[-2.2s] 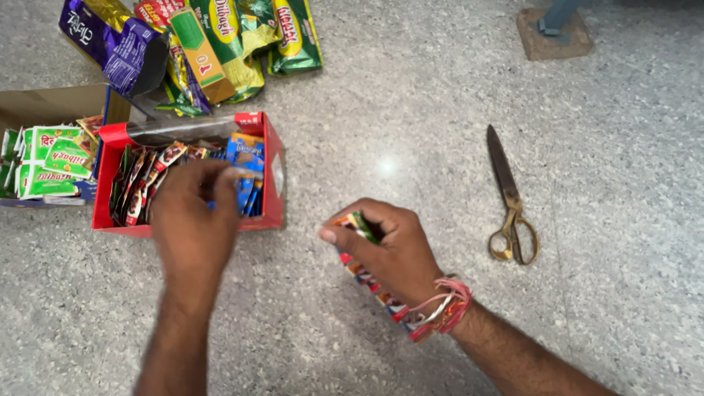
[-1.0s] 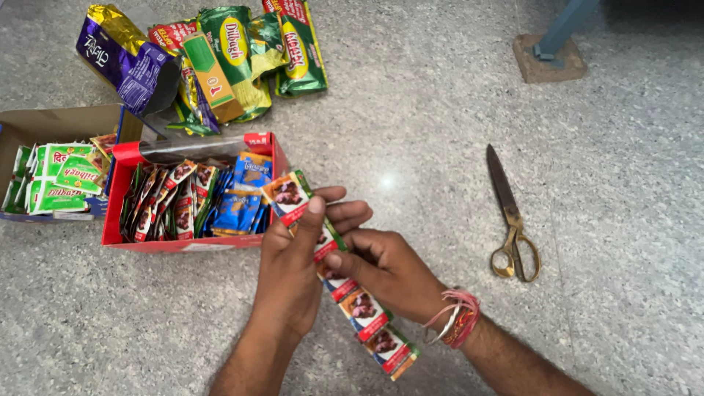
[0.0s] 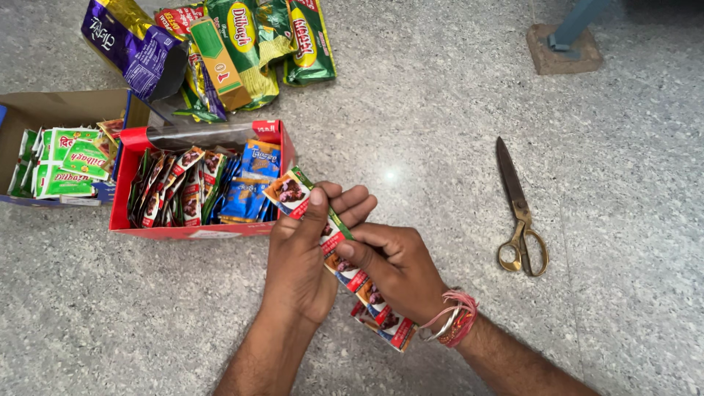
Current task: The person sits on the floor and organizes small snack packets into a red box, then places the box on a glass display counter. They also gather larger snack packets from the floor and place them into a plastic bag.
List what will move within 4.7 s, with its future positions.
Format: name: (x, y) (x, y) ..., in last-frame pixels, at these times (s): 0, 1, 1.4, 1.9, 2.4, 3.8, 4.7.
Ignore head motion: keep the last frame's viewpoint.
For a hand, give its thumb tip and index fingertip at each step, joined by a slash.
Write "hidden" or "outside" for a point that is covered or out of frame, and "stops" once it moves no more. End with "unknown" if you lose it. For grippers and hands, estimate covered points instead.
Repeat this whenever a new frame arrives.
long strip of red and green sachets: (341, 261) (339, 257) (337, 257) (361, 267) (372, 282) stops
short red and green sachet piece: hidden hidden hidden (305, 210) (256, 194) (211, 179) (206, 167)
left hand: (316, 191)/(336, 192) (316, 192)/(338, 194) (313, 191)/(333, 191) (309, 188)/(337, 180) (258, 175)/(281, 156) (206, 194)/(195, 190) (205, 190)/(198, 189)

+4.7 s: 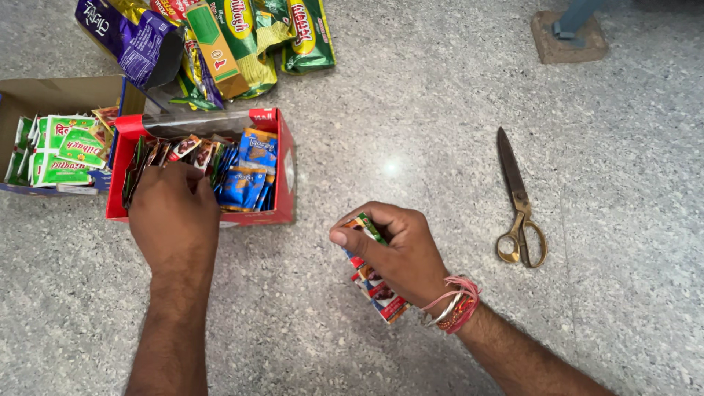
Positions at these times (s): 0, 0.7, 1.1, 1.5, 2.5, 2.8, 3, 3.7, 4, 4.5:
long strip of red and green sachets: (372, 267) (389, 238) (370, 242) (348, 239) (332, 242) (329, 243) (334, 245) (354, 274) (362, 270) (359, 267)
short red and green sachet piece: hidden hidden hidden hidden hidden hidden hidden (296, 209) (270, 191) (168, 161)
left hand: (202, 181)/(194, 180) (369, 217)/(363, 211) (330, 197)/(326, 198) (320, 184)/(339, 174) (291, 182)/(314, 185) (289, 181)/(312, 184) (287, 180)/(312, 178) (277, 181)/(299, 180) (264, 173)/(274, 155) (169, 179)/(157, 157)
right hand: (337, 235)/(339, 238) (379, 192)/(372, 193) (353, 221)/(347, 226) (342, 237)/(332, 245) (339, 244)/(329, 246) (336, 244)/(330, 246) (334, 256)/(332, 244) (331, 250)/(332, 248) (342, 239)/(341, 242) (338, 240)/(337, 239)

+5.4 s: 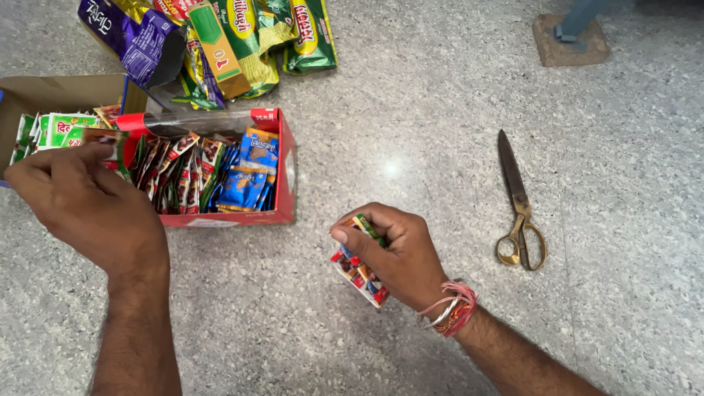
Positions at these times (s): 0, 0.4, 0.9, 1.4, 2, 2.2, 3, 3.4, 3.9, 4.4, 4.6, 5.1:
red cardboard snack box: (202, 171) (202, 171) (202, 171) (200, 168) (196, 165) (194, 166) (188, 180) stops
long strip of red and green sachets: (359, 263) (360, 263) (359, 263) (356, 264) (355, 261) (355, 259) (380, 239) (383, 233) (376, 236) (345, 226) (339, 229) (330, 240)
left hand: (95, 182)/(113, 169) (98, 194)/(108, 156) (108, 188)/(109, 145) (204, 167)/(125, 134) (215, 167)/(138, 137) (216, 168)/(139, 138) (374, 212)/(357, 198) (373, 224)/(361, 214) (363, 216)/(355, 219) (304, 184)/(311, 183) (318, 188)/(341, 179) (297, 186)/(318, 186)
right hand: (340, 235)/(339, 234) (341, 235)/(340, 235) (340, 234)/(339, 234) (338, 236)/(337, 235) (335, 233)/(334, 234) (336, 232)/(335, 234) (380, 191)/(363, 188) (386, 184)/(366, 184) (383, 191)/(355, 186) (351, 229)/(356, 249) (346, 235)/(341, 243) (339, 246)/(331, 249)

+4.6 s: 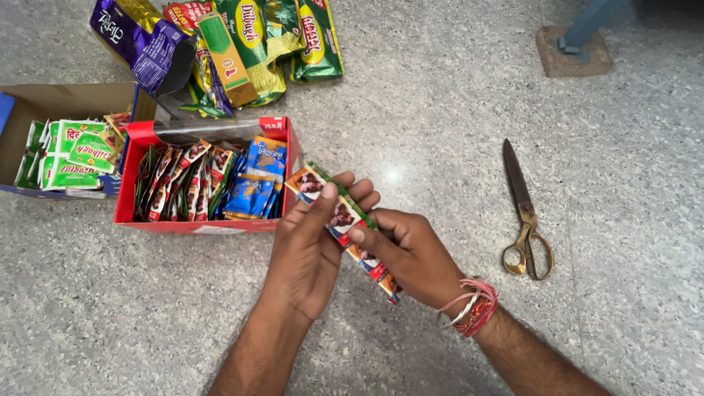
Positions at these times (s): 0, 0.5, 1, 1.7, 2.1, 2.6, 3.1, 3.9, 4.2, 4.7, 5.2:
red cardboard snack box: (208, 177) (208, 177) (208, 177) (208, 177) (208, 177) (208, 177) (208, 177) (224, 165) (240, 166) (318, 185) (345, 201)
long strip of red and green sachets: (348, 229) (338, 239) (344, 248) (391, 238) (382, 240) (368, 249) (364, 251) (371, 245) (381, 231) (403, 216) (399, 225)
short red and green sachet piece: hidden hidden (317, 218) (311, 212) (180, 172) (150, 177) (156, 162) hidden hidden hidden hidden
left hand: (328, 187)/(349, 179) (306, 186)/(327, 187) (307, 191)/(324, 193) (317, 205)/(313, 180) (173, 151)/(179, 159) (124, 188)/(136, 184) (147, 184)/(149, 152) (207, 159)/(139, 144) (234, 168)/(151, 145) (324, 215)/(250, 161) (355, 210)/(346, 194)
right hand: (354, 234)/(349, 243) (348, 245)/(339, 248) (351, 246)/(339, 245) (397, 203)/(368, 207) (380, 224)/(361, 203) (364, 232)/(349, 212) (362, 234)/(347, 216) (369, 229)/(354, 209) (382, 215)/(370, 187) (401, 199)/(396, 163) (395, 208)/(422, 163)

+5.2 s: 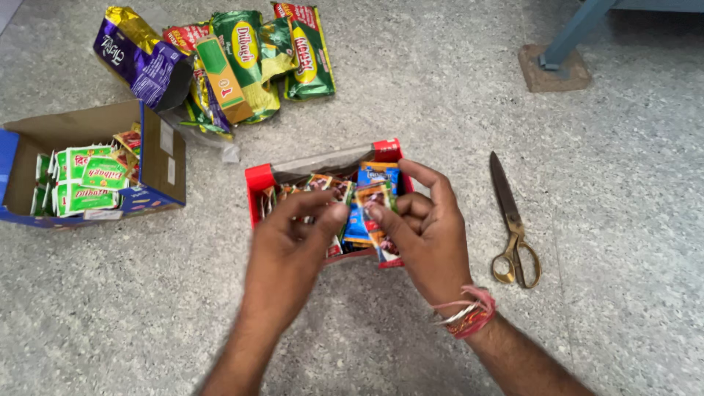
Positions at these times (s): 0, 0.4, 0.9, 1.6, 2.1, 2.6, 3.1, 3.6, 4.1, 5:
red cardboard snack box: (327, 204) (338, 205) (338, 205) (342, 191) (323, 188) (323, 188) (323, 188) (328, 200) (321, 195) (308, 199)
long strip of red and green sachets: (381, 224) (349, 230) (345, 216) (294, 196) (265, 183) hidden hidden hidden hidden hidden
left hand: (338, 212)/(329, 198) (322, 206)/(325, 201) (308, 197)/(305, 192) (266, 203)/(257, 180) (255, 203)/(254, 184) (254, 199)/(263, 182) (256, 201)/(260, 185) (264, 220)/(262, 191) (322, 234)/(305, 188) (317, 232)/(285, 181)
right hand: (376, 209)/(399, 165) (348, 247)/(351, 213) (359, 230)/(368, 228) (303, 212)/(296, 186) (274, 224)/(261, 203) (267, 215)/(267, 191) (271, 228)/(263, 197) (299, 231)/(293, 176) (335, 230)/(344, 175) (361, 214)/(364, 159)

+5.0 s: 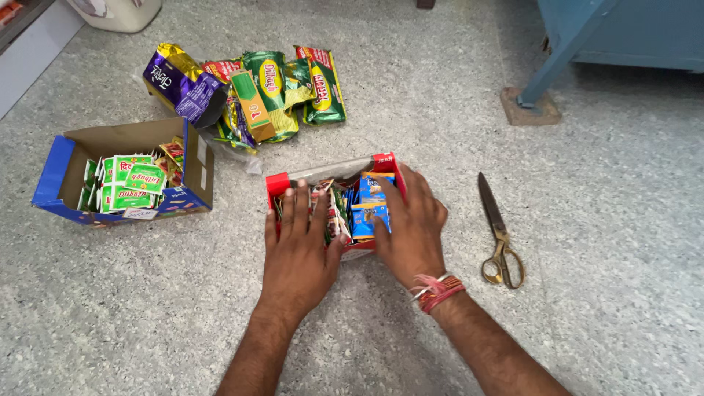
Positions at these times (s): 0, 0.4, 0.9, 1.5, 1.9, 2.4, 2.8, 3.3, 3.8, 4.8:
red cardboard snack box: (339, 207) (330, 213) (239, 254) (268, 255) (308, 244) (502, 312) hidden (567, 116) outside hidden
left hand: (341, 238)/(318, 192) (294, 217)/(262, 197) (192, 253)/(160, 238) (203, 267)/(210, 263) (224, 275)/(231, 259) (295, 319)/(295, 242) unknown
right hand: (378, 225)/(385, 179) (399, 217)/(395, 194) (309, 259)/(320, 243) (331, 249)/(324, 238) (381, 210)/(373, 208) (684, 250)/(572, 199) unknown

